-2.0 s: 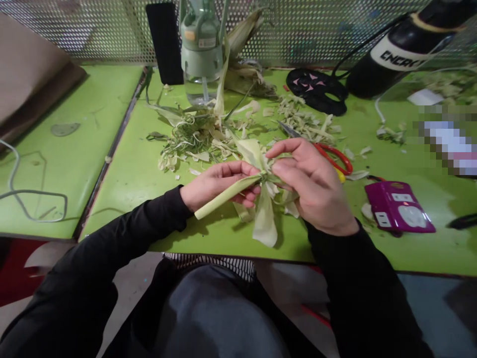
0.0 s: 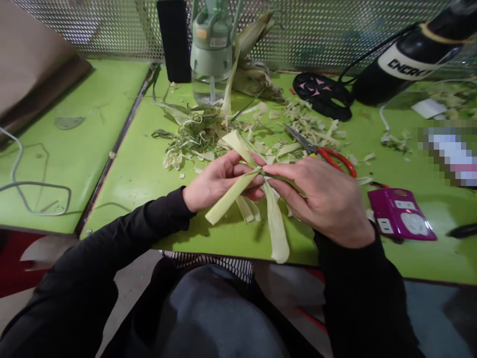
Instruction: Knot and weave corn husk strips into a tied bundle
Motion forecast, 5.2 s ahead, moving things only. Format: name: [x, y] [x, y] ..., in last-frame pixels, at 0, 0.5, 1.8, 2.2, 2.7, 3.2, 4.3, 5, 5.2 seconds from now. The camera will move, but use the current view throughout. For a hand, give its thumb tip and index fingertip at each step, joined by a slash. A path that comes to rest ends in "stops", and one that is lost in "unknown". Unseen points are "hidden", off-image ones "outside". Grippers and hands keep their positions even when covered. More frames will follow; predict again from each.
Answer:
knotted corn husk strips: [260, 173] [261, 177] [269, 190] [247, 161] [253, 171] [258, 176] [246, 166] stops
left hand: [267, 180]/[262, 164] [268, 182]/[262, 171] [268, 197]/[271, 190] [243, 165]/[244, 158] [258, 177]/[255, 170] [259, 177]/[255, 169] [252, 170]/[249, 173] [240, 169]/[241, 169] [239, 167]/[237, 166]
right hand: [265, 183]/[256, 177] [267, 182]/[265, 181] [279, 154]/[267, 172] [238, 186]/[251, 193] [255, 180]/[267, 197] [258, 194]/[272, 214] [251, 171]/[249, 170] [247, 167]/[246, 167] [248, 168]/[246, 167]

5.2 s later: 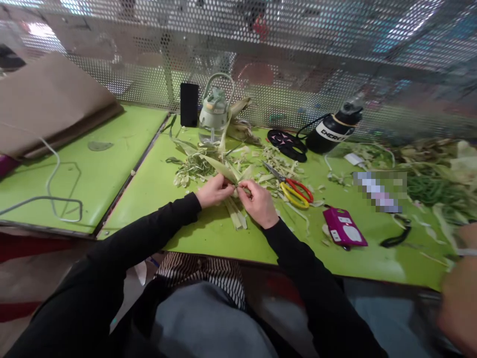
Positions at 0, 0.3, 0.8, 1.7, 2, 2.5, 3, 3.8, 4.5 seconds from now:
knotted corn husk strips: [236, 185] [239, 184] [239, 184] [244, 182] [243, 184] [245, 191] stops
left hand: [231, 188]/[230, 186] [236, 186]/[227, 188] [237, 185]/[227, 193] [243, 179]/[237, 192] [242, 181]/[237, 190] [251, 198]/[248, 191] [252, 196]/[244, 200] [250, 189]/[247, 194] [249, 191]/[242, 192]
right hand: [238, 188]/[236, 188] [240, 187]/[238, 189] [240, 187]/[238, 189] [248, 182]/[245, 182] [246, 182]/[244, 186] [249, 186]/[243, 184] [248, 201]/[242, 185] [253, 187]/[249, 191] [255, 186]/[248, 185]

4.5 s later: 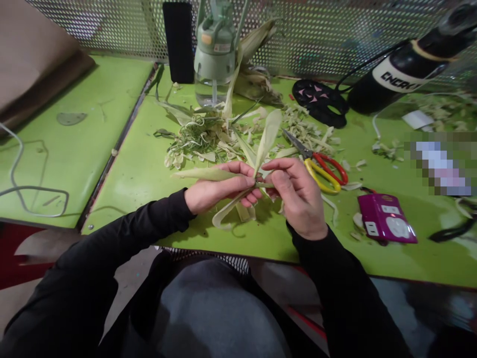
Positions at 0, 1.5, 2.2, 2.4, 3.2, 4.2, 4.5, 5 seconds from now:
knotted corn husk strips: [256, 179] [263, 191] [261, 180] [260, 182] [261, 187] [259, 182] [262, 188] [264, 193]
left hand: [262, 180]/[252, 178] [263, 200]/[261, 191] [268, 190]/[246, 182] [264, 189]/[249, 181] [266, 201]/[261, 183] [266, 184]/[259, 183] [271, 197]/[264, 197] [264, 197]/[262, 197]
right hand: [272, 172]/[262, 168] [275, 171]/[271, 180] [270, 178]/[265, 176] [261, 185]/[261, 176] [261, 185]/[259, 187] [260, 181]/[260, 179] [269, 176]/[266, 179] [263, 176]/[264, 186]

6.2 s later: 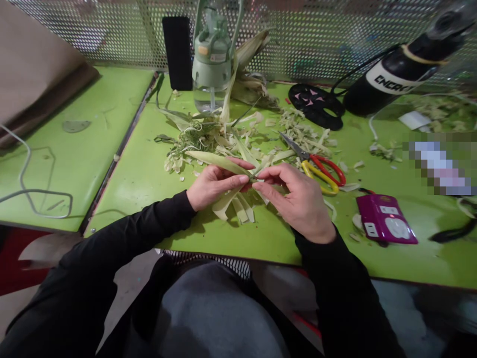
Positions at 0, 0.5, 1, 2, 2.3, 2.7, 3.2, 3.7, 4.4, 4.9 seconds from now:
knotted corn husk strips: [250, 176] [250, 176] [243, 169] [241, 165] [241, 167] [246, 177] [249, 177] [253, 181] [247, 182] [247, 178]
left hand: [251, 177]/[251, 169] [251, 178]/[254, 172] [243, 169]/[251, 155] [239, 165]/[240, 160] [240, 164]/[230, 137] [247, 187]/[242, 137] [249, 179]/[241, 167] [258, 187]/[252, 176] [256, 188]/[249, 164] [256, 185]/[259, 174]
right hand: [254, 182]/[256, 180] [257, 179]/[254, 177] [245, 190]/[236, 189] [267, 167]/[266, 166] [261, 175]/[259, 173] [249, 177]/[249, 178] [253, 178]/[249, 176] [251, 169]/[256, 166] [246, 173]/[251, 177] [262, 163]/[260, 163]

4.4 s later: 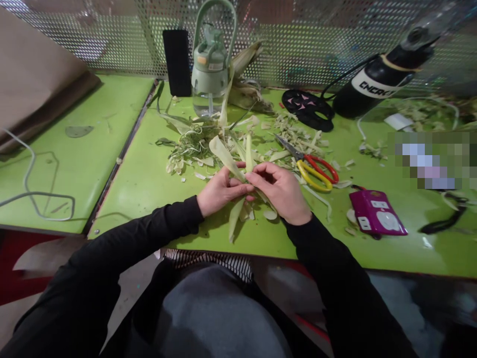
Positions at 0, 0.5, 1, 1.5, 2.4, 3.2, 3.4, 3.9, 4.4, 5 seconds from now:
knotted corn husk strips: [247, 181] [247, 177] [236, 179] [242, 177] [246, 175] [246, 175] [248, 173] [247, 173] [251, 175] [246, 171]
left hand: [255, 186]/[247, 164] [255, 183]/[257, 173] [249, 188]/[253, 184] [245, 166]/[248, 164] [242, 172]/[247, 162] [237, 182]/[248, 172] [241, 184]/[249, 175] [254, 181]/[245, 176] [247, 180]/[238, 165] [255, 179]/[241, 177]
right hand: [245, 173]/[250, 177] [260, 163]/[258, 163] [232, 183]/[235, 169] [251, 187]/[246, 181] [251, 182]/[258, 183] [249, 186]/[246, 181] [252, 177]/[252, 175] [250, 176]/[256, 173] [256, 183]/[255, 180] [251, 175]/[258, 173]

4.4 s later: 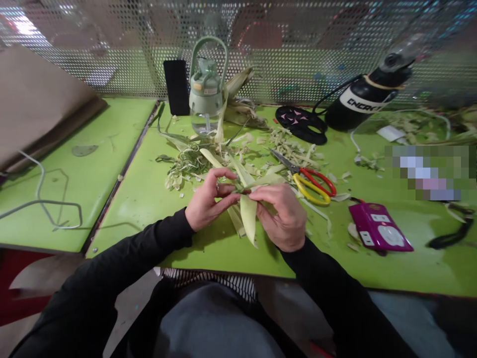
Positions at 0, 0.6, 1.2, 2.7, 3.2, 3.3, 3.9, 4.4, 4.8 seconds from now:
knotted corn husk strips: [244, 191] [240, 187] [240, 186] [239, 193] [238, 199] [239, 199] [239, 203] [239, 202] [241, 200]
left hand: [241, 196]/[232, 181] [248, 196]/[236, 192] [241, 186]/[234, 189] [242, 196]/[239, 207] [239, 198]/[240, 204] [238, 200]/[239, 204] [241, 214]/[241, 210] [240, 209]/[241, 207] [239, 206]/[241, 206]
right hand: [250, 199]/[248, 197] [245, 191]/[252, 189] [249, 187]/[248, 189] [250, 189]/[242, 188] [244, 200]/[244, 205] [245, 200]/[244, 203] [245, 203]/[243, 206] [244, 199]/[242, 202] [246, 198]/[243, 196]

